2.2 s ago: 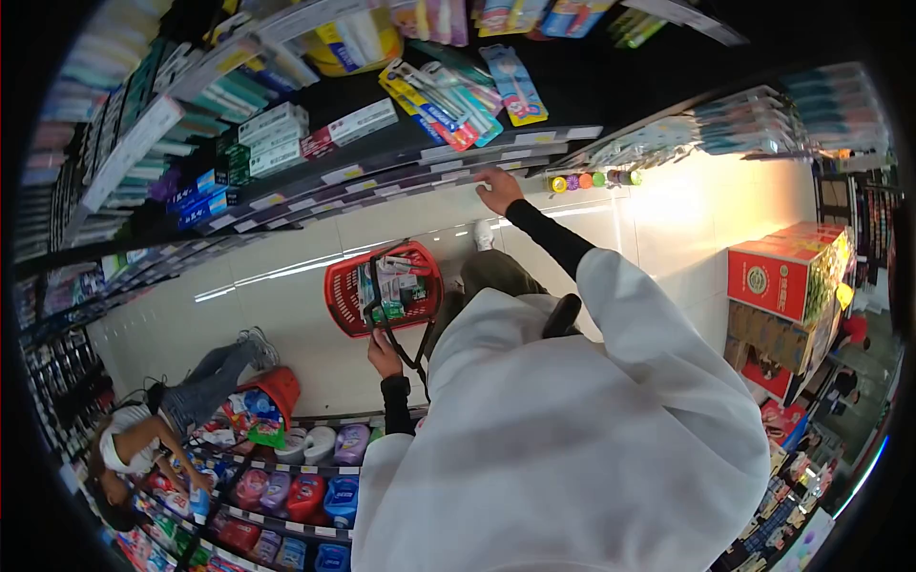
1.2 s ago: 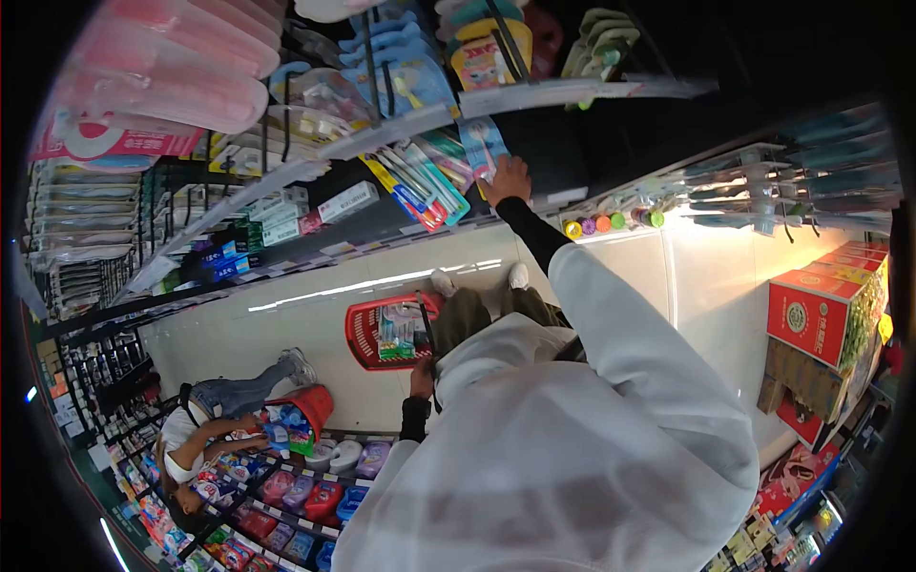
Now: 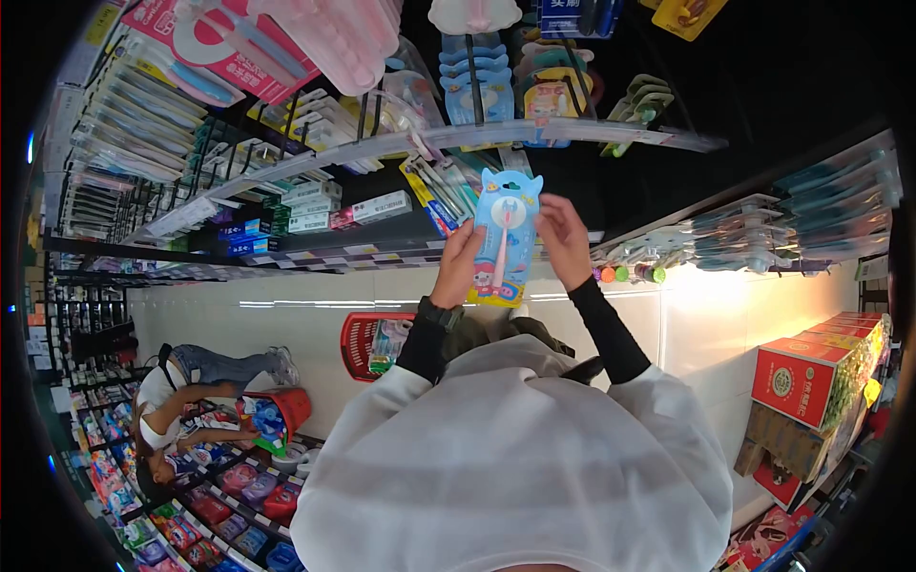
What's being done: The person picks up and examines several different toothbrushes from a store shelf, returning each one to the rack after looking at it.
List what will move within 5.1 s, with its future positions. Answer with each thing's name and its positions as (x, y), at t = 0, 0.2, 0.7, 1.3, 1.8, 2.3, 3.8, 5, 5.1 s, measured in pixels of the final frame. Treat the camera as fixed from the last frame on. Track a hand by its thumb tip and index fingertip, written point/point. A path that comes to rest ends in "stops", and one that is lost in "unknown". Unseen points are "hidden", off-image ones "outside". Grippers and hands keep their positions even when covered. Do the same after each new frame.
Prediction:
blue children's toothbrush pack: (505, 239) (493, 214) (492, 185) (487, 156) (483, 138) stops
teal twin toothbrush pack: (527, 198) (527, 198) (527, 198) (527, 198) (527, 198) (528, 178) (509, 192) (421, 250) (405, 248)
left hand: (481, 230)/(494, 222) (475, 217)/(480, 203) (463, 163)/(462, 150) (458, 144)/(458, 135) (490, 275)/(488, 263) (507, 296)/(512, 292) (354, 348)/(352, 341) (427, 252)/(449, 254) (422, 256)/(437, 250)
right hand: (537, 220)/(542, 203) (513, 184)/(514, 176) (509, 146)/(512, 135) (509, 136)/(509, 126) (540, 243)/(543, 243) (524, 213)/(539, 201) (521, 217)/(533, 201) (454, 300)/(451, 295) (426, 311)/(422, 304)

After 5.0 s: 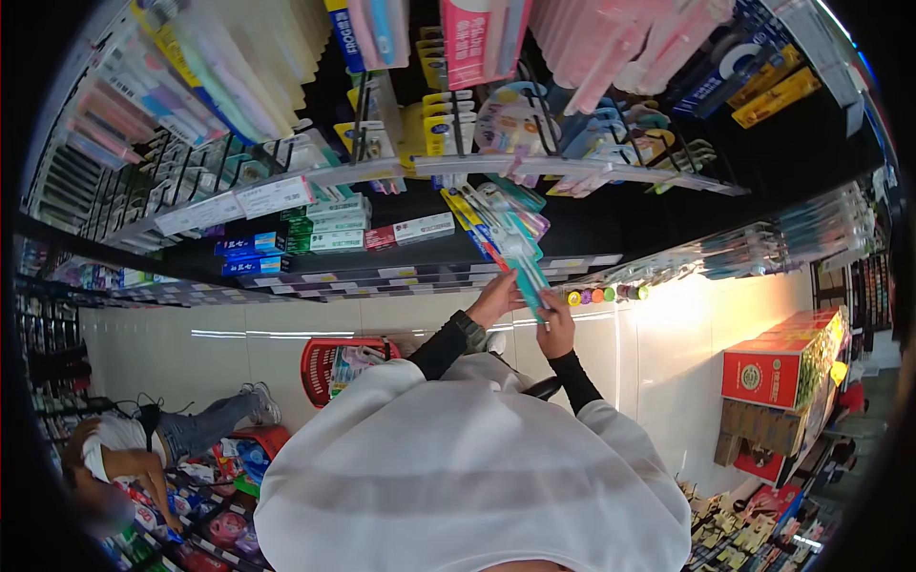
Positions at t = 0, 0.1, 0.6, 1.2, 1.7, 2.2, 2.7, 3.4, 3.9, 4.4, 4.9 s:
teal twin toothbrush pack: (522, 269) (516, 266) (497, 275) (405, 273) (308, 238) (310, 228) (320, 208) (337, 204) hidden hidden hidden
yellow and blue pack of dark-bristled toothbrushes: (471, 219) (471, 219) (471, 219) (471, 219) (471, 219) (471, 219) (471, 219) (471, 219) (471, 219) (475, 218) (481, 241)
left hand: (515, 272)/(529, 274) (513, 276)/(521, 270) (479, 289)/(490, 279) (381, 242)/(387, 231) (277, 202)/(277, 190) (272, 187)/(269, 177) (282, 188)/(276, 175) (290, 190)/(285, 179) (438, 310)/(434, 296) (453, 324)/(461, 318) (457, 280)/(457, 267)
right hand: (539, 316)/(542, 311) (524, 327)/(526, 320) (522, 259)/(519, 250) (419, 257)/(420, 252) (308, 198)/(311, 184) (315, 186)/(312, 172) (329, 185)/(323, 176) (445, 271)/(443, 269) (500, 239)/(509, 225) (495, 235)/(506, 214) (486, 272)/(486, 265)

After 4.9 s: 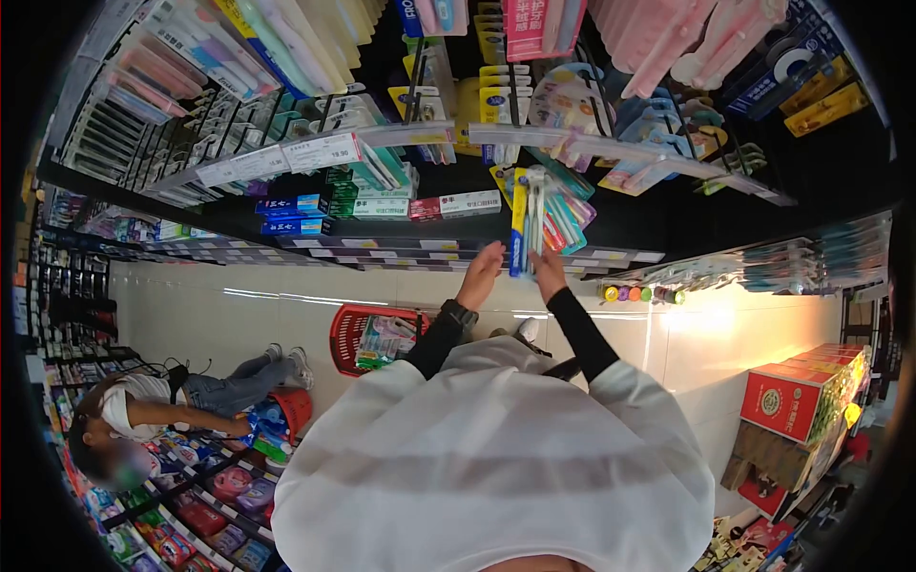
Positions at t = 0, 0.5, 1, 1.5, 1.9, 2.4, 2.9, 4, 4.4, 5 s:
yellow and blue pack of dark-bristled toothbrushes: (527, 222) (509, 242) (503, 251) (506, 250) (483, 248) (429, 210) (423, 184) (429, 159) stops
left hand: (499, 257)/(501, 244) (495, 262)/(501, 254) (489, 272)/(497, 263) (491, 272)/(498, 265) (468, 264)/(474, 258) (414, 177)/(423, 173) (396, 141)/(404, 133) (444, 243)/(445, 233) (510, 286)/(516, 283) (489, 291)/(496, 289)
right hand: (529, 253)/(530, 246) (527, 268)/(521, 266) (525, 261)/(519, 260) (527, 254)/(523, 251) (502, 236)/(504, 231) (455, 194)/(456, 182) (439, 146)/(439, 134) (521, 247)/(523, 244) (580, 250)/(594, 244) (577, 236)/(586, 234)

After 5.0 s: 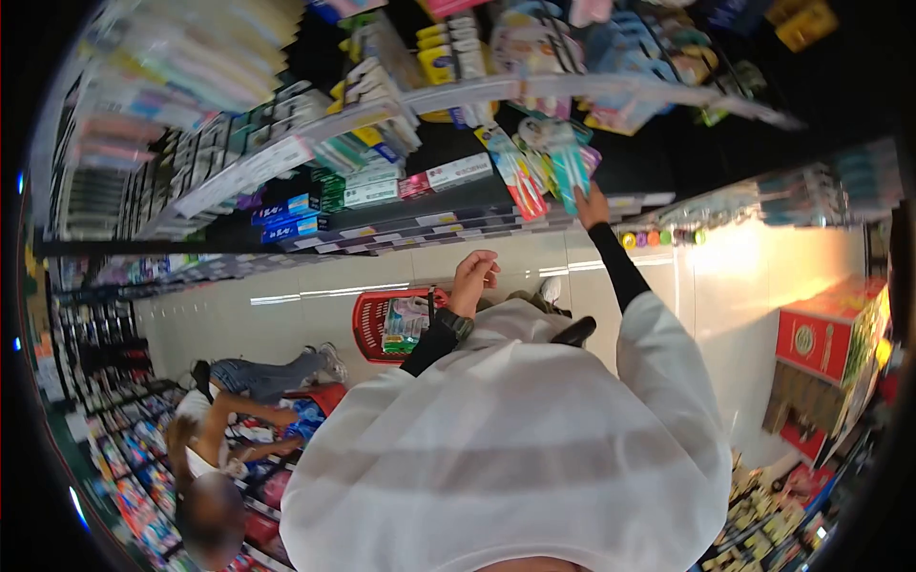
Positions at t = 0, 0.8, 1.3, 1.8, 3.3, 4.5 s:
teal twin toothbrush pack: (571, 172) (613, 169) stops
red twin toothbrush pack: (514, 174) (514, 174) (516, 162) (559, 166) (584, 179) (596, 170)
left hand: (487, 260)/(495, 257) (504, 264)/(514, 262) (504, 263)/(513, 260) (497, 261)/(505, 258) (494, 266)/(503, 262) (482, 269)/(490, 265)
right hand: (575, 188)/(585, 183) (615, 188)/(626, 189) (529, 204)/(538, 181) (549, 184)/(571, 174) (588, 204)/(601, 193) (521, 190)/(541, 175)

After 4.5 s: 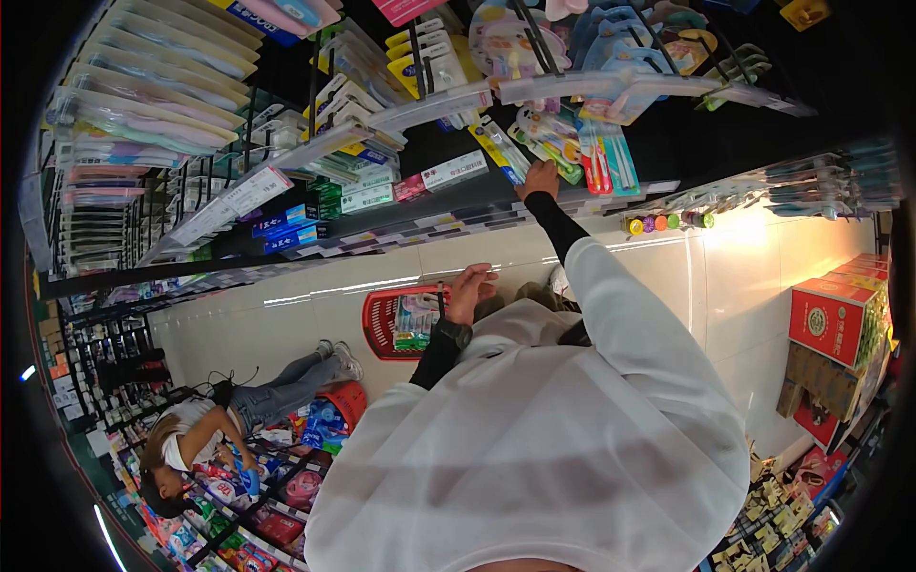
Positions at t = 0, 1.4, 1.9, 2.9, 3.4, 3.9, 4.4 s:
yellow and blue pack of pastel toothbrushes: (502, 153) (466, 194) (448, 176) (453, 119) stops
left hand: (481, 272)/(488, 268) (453, 186)/(459, 181) (433, 157)/(438, 146) (503, 244)/(506, 234) (513, 266)/(517, 258) (504, 263)/(505, 252) (454, 323)/(449, 311)
right hand: (519, 187)/(538, 170) (498, 192)/(493, 179) (459, 110)/(454, 103) (542, 210)/(539, 205) (567, 174)/(570, 164) (556, 179)/(569, 165) (538, 177)/(549, 170)

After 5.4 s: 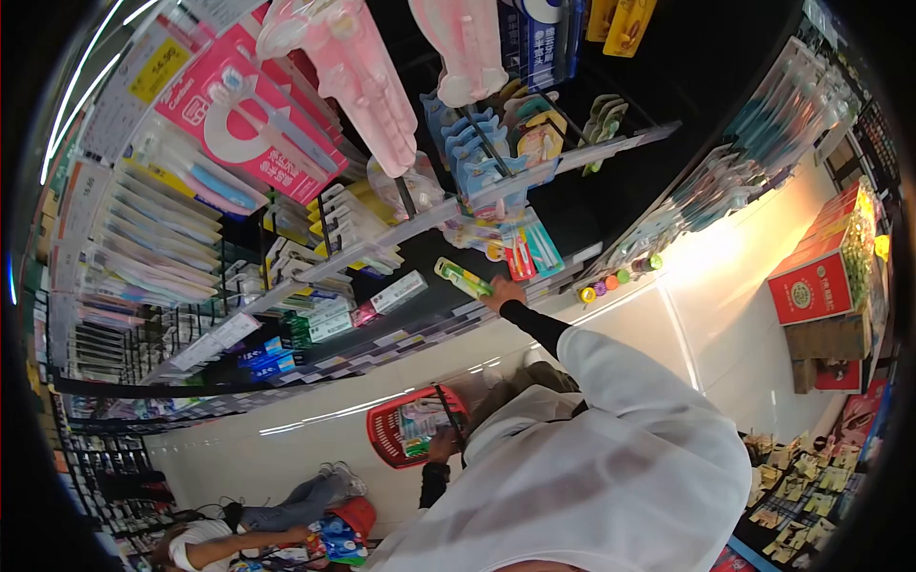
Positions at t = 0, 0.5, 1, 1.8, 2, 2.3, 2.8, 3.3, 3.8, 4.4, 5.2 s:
green children's toothbrush pack: (467, 280) (516, 305) (553, 270) (618, 207) (623, 184) (628, 179) (629, 174) (613, 162) (603, 154) stops
left hand: (452, 430)/(456, 432) (494, 415)/(487, 416) (515, 358)/(503, 352) (614, 202)/(607, 200) (622, 179)/(613, 174) (629, 170)/(621, 162) (634, 166)/(625, 159) (619, 166)/(611, 159) (560, 306)/(556, 301) (538, 346)/(540, 340) (505, 285)/(495, 280)
right hand: (481, 297)/(494, 287) (523, 324)/(528, 326) (557, 306)/(556, 298) (626, 186)/(619, 179) (636, 165)/(630, 156) (645, 153)/(638, 146) (649, 145)/(642, 138) (633, 147)/(628, 138) (610, 238)/(612, 223) (530, 276)/(537, 249) (523, 274)/(548, 241)

